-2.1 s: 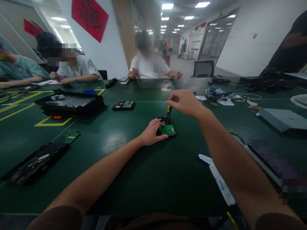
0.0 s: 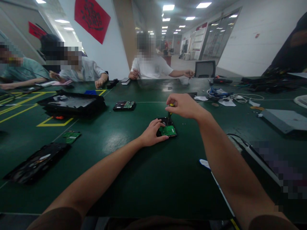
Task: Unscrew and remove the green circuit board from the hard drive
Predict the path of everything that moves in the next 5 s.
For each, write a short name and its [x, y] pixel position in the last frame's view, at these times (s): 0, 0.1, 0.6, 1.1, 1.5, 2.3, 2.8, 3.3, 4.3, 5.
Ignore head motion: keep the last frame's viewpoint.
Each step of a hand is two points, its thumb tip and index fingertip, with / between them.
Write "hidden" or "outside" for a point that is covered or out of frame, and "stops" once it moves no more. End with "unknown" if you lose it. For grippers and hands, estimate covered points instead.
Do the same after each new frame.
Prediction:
yellow and black screwdriver: [170, 113] [171, 112] [171, 113] [169, 113] [172, 113] [170, 110] [183, 100] [187, 113] [187, 119] [179, 117]
right hand: [167, 108]/[168, 106] [168, 108]/[170, 107] [170, 107]/[170, 108] [167, 105]/[165, 108] [168, 106]/[169, 109] [167, 114]/[166, 110] [176, 100]/[177, 97] [186, 118]/[184, 117] [186, 124]/[186, 124] [177, 122]/[177, 121]

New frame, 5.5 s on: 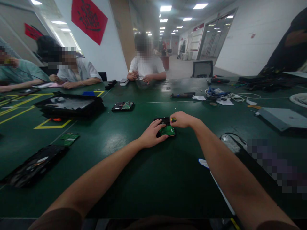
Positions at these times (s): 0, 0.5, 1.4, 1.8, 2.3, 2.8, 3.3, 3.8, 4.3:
yellow and black screwdriver: [173, 119] [174, 119] [174, 120] [174, 115] [175, 107] [175, 110] stops
right hand: [172, 124]/[172, 124] [173, 123]/[172, 123] [174, 125]/[172, 124] [173, 118]/[173, 118] [170, 105]/[172, 105] [171, 106]/[173, 107] [170, 108]/[172, 108] [169, 108]/[172, 109] [169, 111]/[169, 109]

